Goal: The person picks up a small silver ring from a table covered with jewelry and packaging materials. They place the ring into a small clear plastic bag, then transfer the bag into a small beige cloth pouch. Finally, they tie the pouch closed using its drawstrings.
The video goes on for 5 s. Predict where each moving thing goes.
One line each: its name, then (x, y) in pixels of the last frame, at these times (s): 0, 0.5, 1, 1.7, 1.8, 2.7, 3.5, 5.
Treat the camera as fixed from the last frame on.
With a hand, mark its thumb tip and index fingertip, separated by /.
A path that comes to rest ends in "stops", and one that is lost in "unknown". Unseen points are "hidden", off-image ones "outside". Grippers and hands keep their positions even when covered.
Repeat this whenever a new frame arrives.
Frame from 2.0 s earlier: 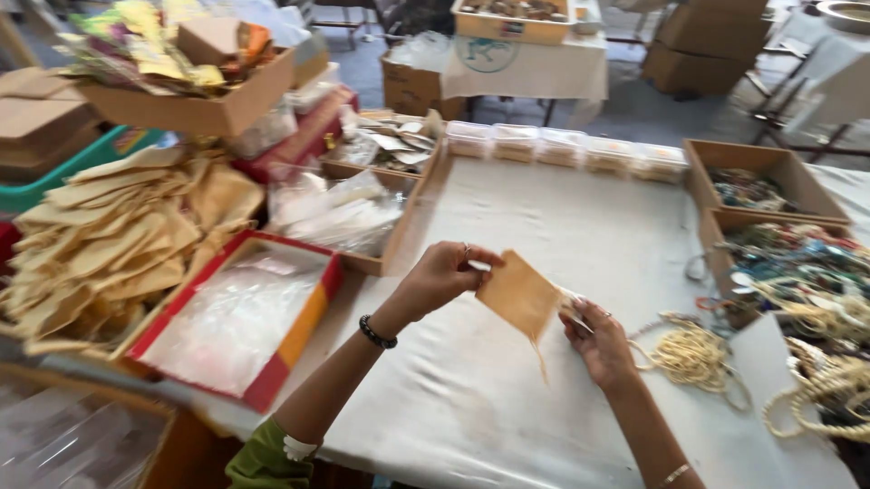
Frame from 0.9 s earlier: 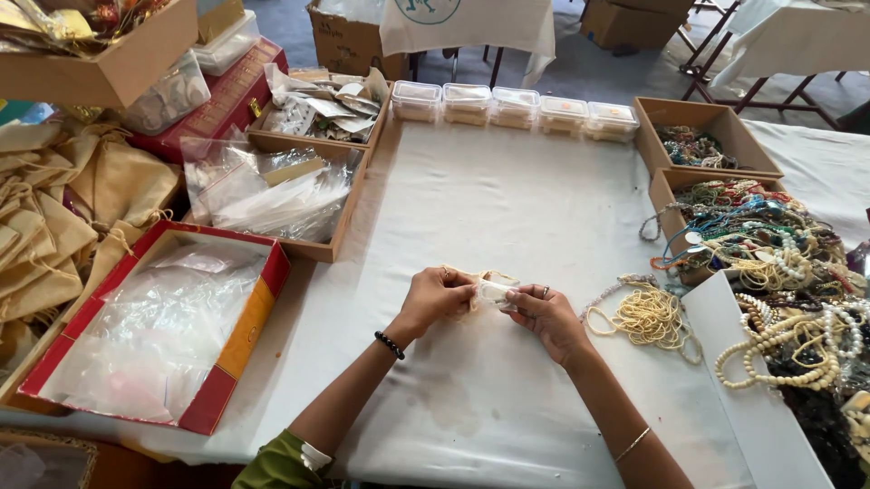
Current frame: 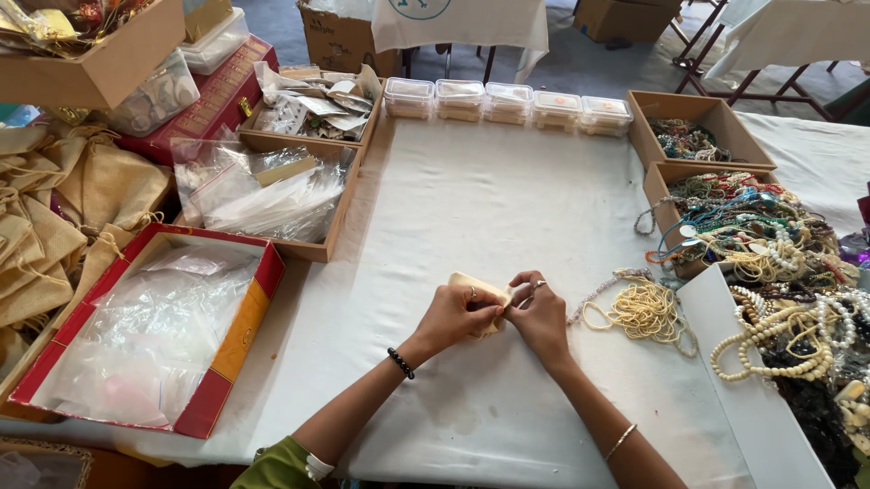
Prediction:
small beige cloth drawstring pouch: (478, 296) (497, 300) (528, 284) (502, 296) (502, 286) (490, 299) (486, 295) (485, 289)
left hand: (496, 307)/(498, 303) (495, 341)/(492, 303) (466, 265)/(490, 280) (490, 291)/(496, 283) (484, 287)/(488, 283) (470, 334)/(477, 316) (472, 319)/(472, 316) (493, 312)/(487, 307)
right hand: (498, 306)/(511, 288) (518, 297)/(509, 280) (555, 258)/(543, 261) (518, 278)/(523, 293) (523, 282)/(518, 277) (526, 321)/(519, 298) (497, 316)/(496, 305) (497, 321)/(494, 302)

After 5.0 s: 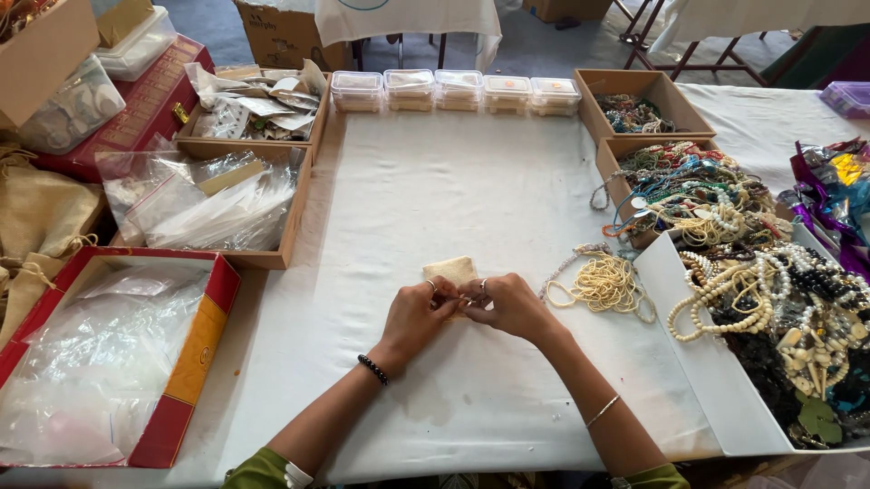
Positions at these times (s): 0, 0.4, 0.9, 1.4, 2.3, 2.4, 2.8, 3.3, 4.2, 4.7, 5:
left hand: (460, 300)/(454, 295) (454, 298)/(453, 294) (462, 308)/(460, 299) (462, 308)/(457, 300) (450, 310)/(455, 305) (453, 312)/(457, 304) (459, 325)/(457, 305) (457, 313)/(448, 311) (459, 317)/(448, 316) (460, 307)/(451, 306) (461, 320)/(453, 303)
right hand: (465, 308)/(460, 289) (466, 306)/(464, 298) (468, 316)/(466, 306) (469, 318)/(463, 309) (468, 307)/(467, 300) (468, 306)/(467, 300) (468, 305)/(471, 301) (470, 307)/(471, 301) (468, 308)/(471, 304) (469, 311)/(473, 307) (473, 305)/(468, 300)

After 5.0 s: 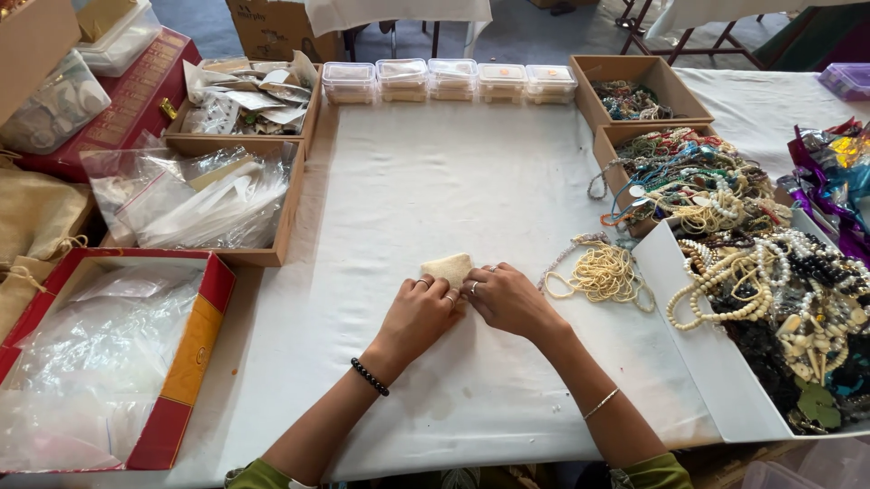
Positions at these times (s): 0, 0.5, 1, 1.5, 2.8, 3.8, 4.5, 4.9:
small beige cloth drawstring pouch: (449, 272) (455, 284) (458, 284) (456, 289) (457, 283) (449, 282) (450, 284) (457, 289)
left hand: (457, 314)/(448, 297) (457, 295)/(447, 296) (461, 303)/(458, 295) (463, 311)/(455, 280) (452, 302)/(458, 291) (455, 302)/(454, 292) (458, 303)/(455, 292) (451, 295)/(452, 291)

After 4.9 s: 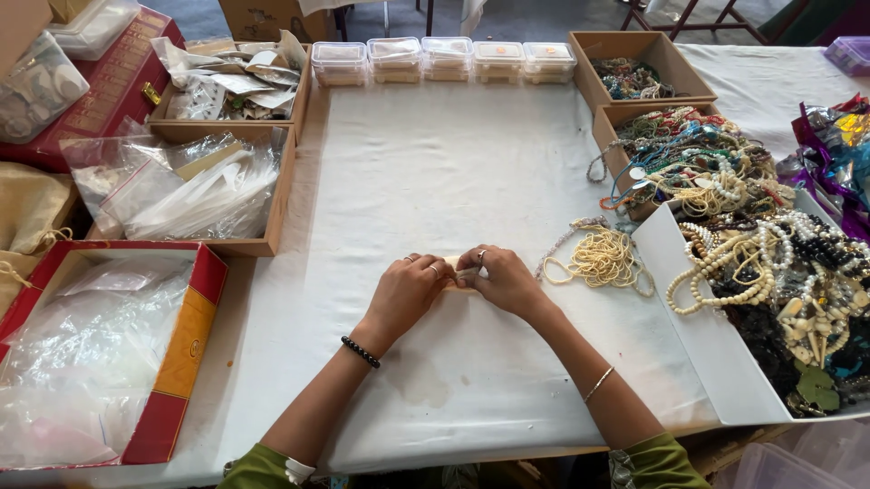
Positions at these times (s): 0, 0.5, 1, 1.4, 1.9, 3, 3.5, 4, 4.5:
left hand: (447, 279)/(448, 275) (452, 275)/(445, 271) (445, 268)/(431, 273) (456, 293)/(458, 275) (452, 286)/(455, 276) (446, 264)/(434, 249) (457, 292)/(456, 264) (449, 274)/(442, 239) (384, 239)/(384, 216)
right hand: (463, 280)/(463, 268) (462, 273)/(463, 266) (458, 271)/(466, 259) (465, 268)/(470, 262) (458, 282)/(459, 269) (453, 261)/(468, 250) (462, 261)/(459, 256) (460, 266)/(459, 253) (456, 267)/(459, 251)

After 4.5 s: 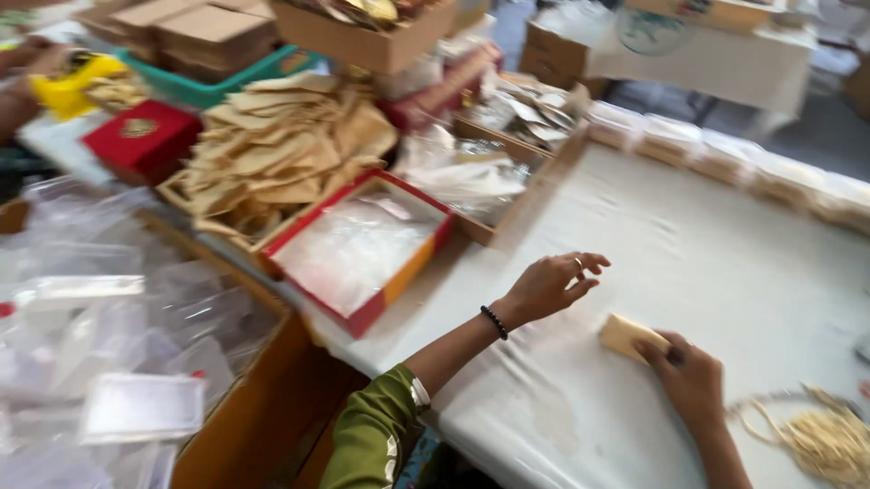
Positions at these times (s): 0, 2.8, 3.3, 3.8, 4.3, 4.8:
small beige cloth drawstring pouch: (632, 340) (644, 364) (645, 367) (676, 348) (699, 341) (676, 351)
small clear plastic lidded box: hidden hidden hidden (559, 321) (653, 377) (640, 365)
right hand: (641, 342)/(651, 330) (652, 369)/(662, 358) (652, 371)/(661, 360) (678, 357)/(689, 348) (713, 351)/(712, 343) (693, 361)/(680, 352)

